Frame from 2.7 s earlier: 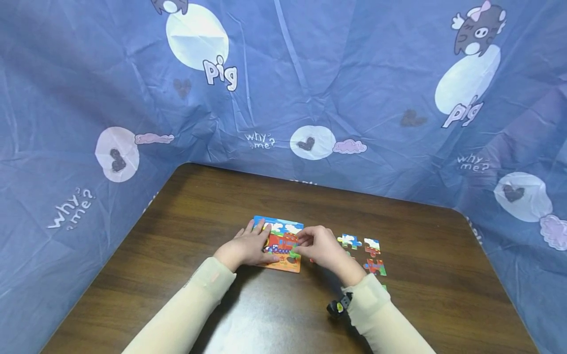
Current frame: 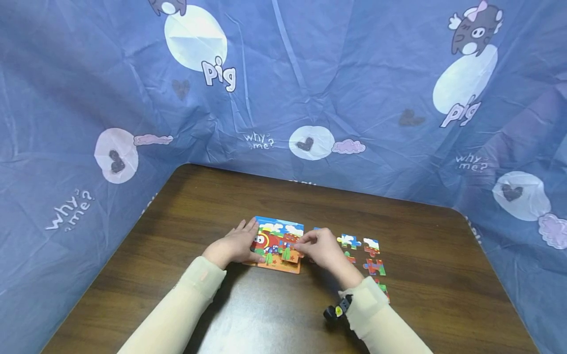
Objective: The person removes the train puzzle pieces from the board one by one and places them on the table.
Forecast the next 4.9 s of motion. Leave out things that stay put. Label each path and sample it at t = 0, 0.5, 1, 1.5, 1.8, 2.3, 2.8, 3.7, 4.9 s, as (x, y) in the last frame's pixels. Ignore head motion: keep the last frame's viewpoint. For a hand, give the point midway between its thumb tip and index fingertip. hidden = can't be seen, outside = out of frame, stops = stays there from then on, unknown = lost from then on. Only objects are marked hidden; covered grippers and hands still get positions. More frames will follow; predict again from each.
orange puzzle piece with cactus and wheel: (289, 255) (309, 260) (331, 273) (347, 287) (350, 288) stops
right hand: (292, 243) (312, 250) (332, 261) (347, 275) (350, 277) (347, 278) (347, 271) (321, 248) (283, 247)

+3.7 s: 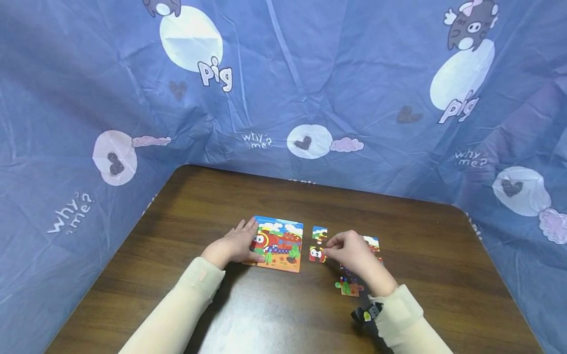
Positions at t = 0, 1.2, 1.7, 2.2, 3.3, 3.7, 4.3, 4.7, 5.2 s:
orange corner puzzle piece with green bush: hidden hidden (255, 257) (255, 257) (255, 254) (256, 253) (270, 255) (286, 256) (311, 271)
right hand: (320, 246) (282, 246) (275, 247) (260, 253) (261, 244) (260, 244) (272, 241) (289, 244) (311, 258)

